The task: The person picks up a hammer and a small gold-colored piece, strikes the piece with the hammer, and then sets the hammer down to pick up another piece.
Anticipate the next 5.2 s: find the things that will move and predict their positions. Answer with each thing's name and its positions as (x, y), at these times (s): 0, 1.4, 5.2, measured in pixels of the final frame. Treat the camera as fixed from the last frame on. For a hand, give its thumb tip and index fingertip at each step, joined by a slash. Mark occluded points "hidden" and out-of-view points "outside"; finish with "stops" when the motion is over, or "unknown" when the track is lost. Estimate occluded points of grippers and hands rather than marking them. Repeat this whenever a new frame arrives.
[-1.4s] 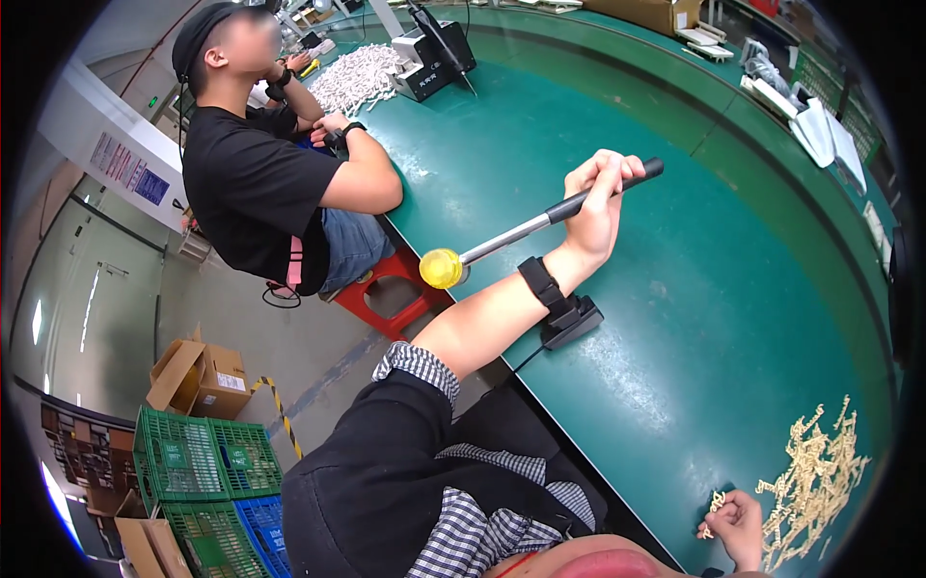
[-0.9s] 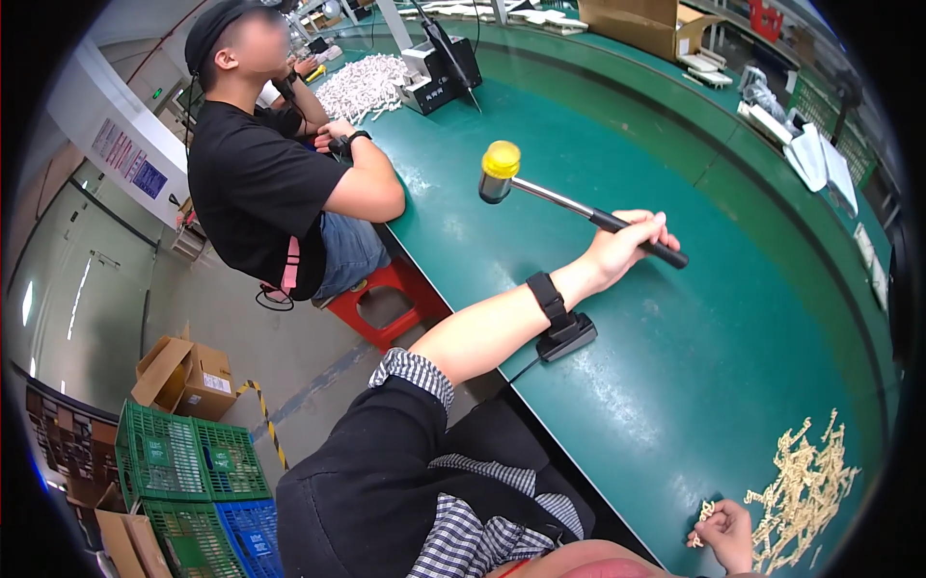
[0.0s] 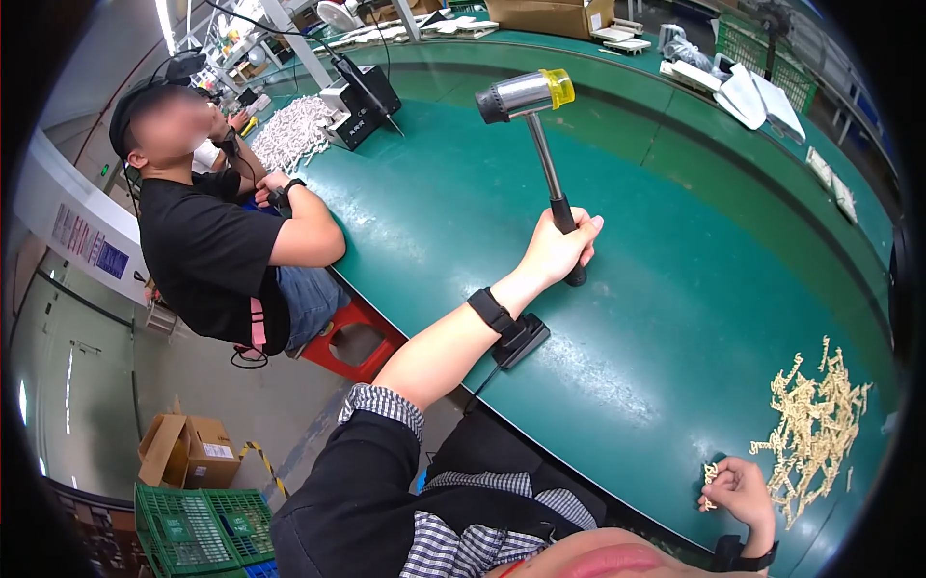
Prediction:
mallet with yellow and black head: (548, 166) (587, 189) (585, 171)
left hand: (602, 220)/(585, 244) (622, 266)/(602, 271) (623, 246)/(605, 262)

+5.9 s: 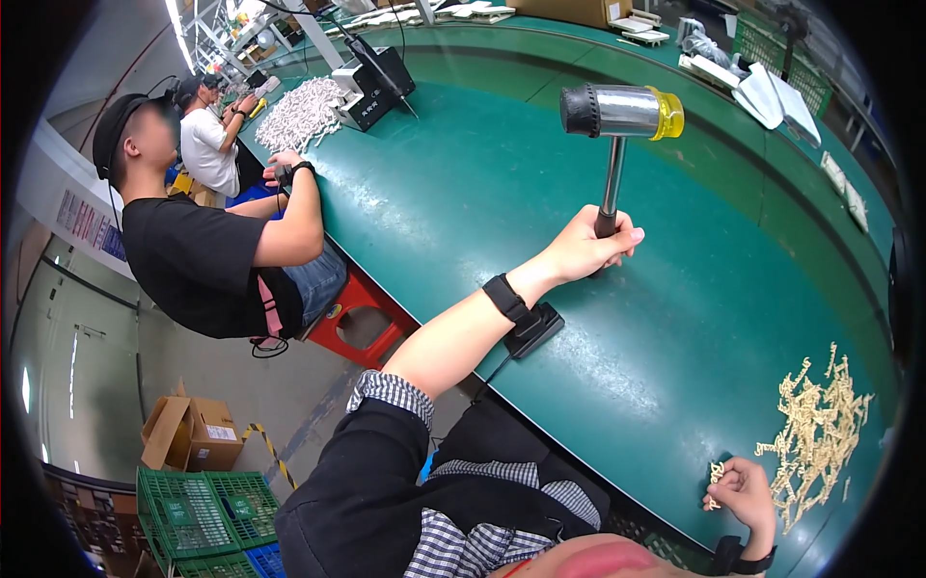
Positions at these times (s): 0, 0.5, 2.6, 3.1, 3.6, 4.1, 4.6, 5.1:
mallet with yellow and black head: (615, 166) (613, 164) (587, 162) (619, 174) (637, 205) (646, 211) (633, 171) (640, 185)
left hand: (641, 234)/(625, 253) (641, 235)/(625, 253) (636, 227)/(620, 247) (645, 250)/(631, 255) (649, 263)/(637, 267) (649, 266)/(640, 270) (647, 258)/(636, 258) (642, 245)/(632, 256)

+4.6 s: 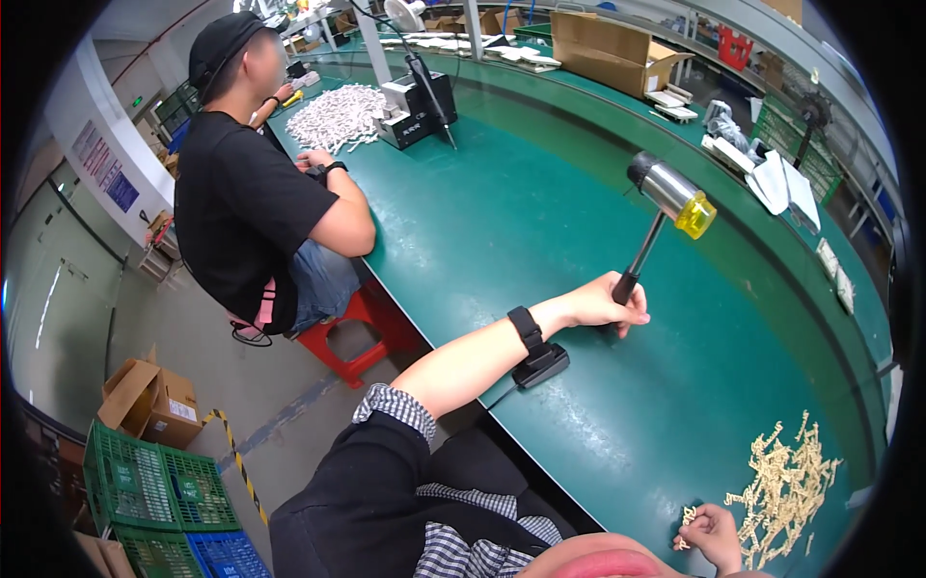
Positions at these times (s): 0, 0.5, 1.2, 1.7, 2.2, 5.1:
mallet with yellow and black head: (650, 240) (652, 253) (627, 258) (628, 255) (605, 198) (609, 213)
left hand: (649, 318)/(638, 317) (645, 306)/(634, 315) (638, 290)/(636, 296) (636, 300)/(640, 288) (644, 298)/(641, 277) (633, 275)/(624, 288)

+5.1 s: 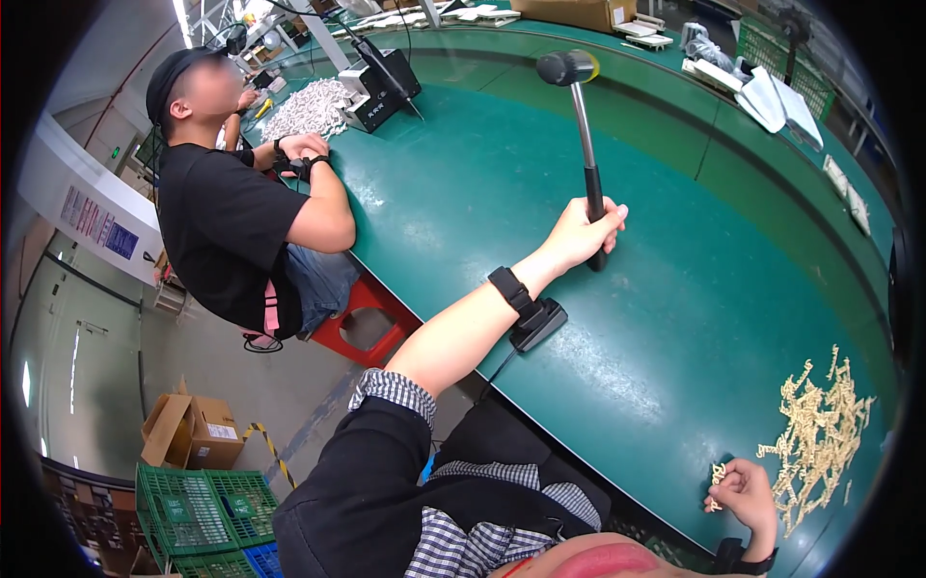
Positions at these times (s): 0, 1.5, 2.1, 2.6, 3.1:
mallet with yellow and black head: (587, 152) (570, 185) (566, 180) (588, 142) (637, 176)
left hand: (626, 214)/(618, 230) (602, 190)/(599, 201) (597, 183)/(598, 193) (626, 211)/(620, 204) (646, 240)/(646, 241)

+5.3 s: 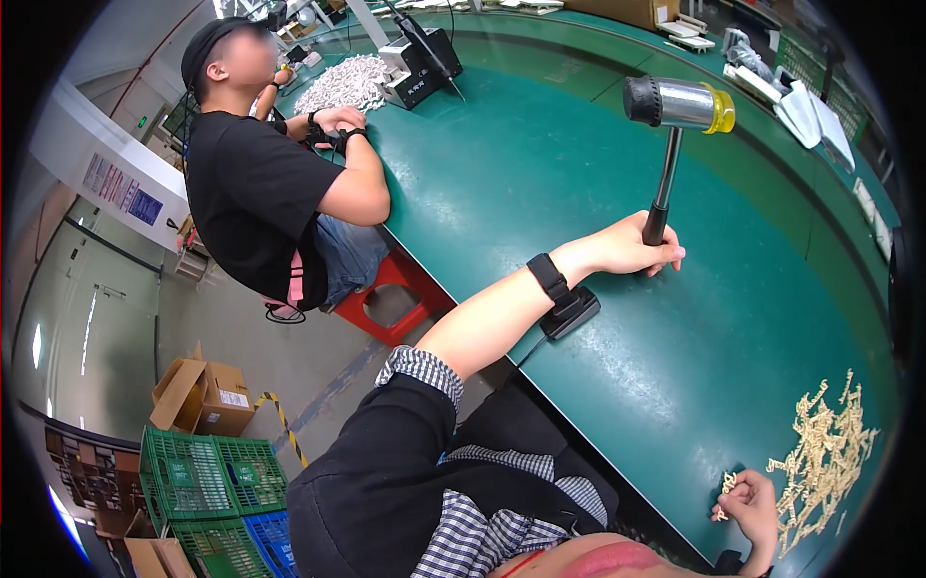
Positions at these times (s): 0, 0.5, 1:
mallet with yellow and black head: (670, 159) (696, 215) (698, 230)
left hand: (684, 255)/(672, 268) (686, 277)/(675, 284) (683, 283)/(676, 287)

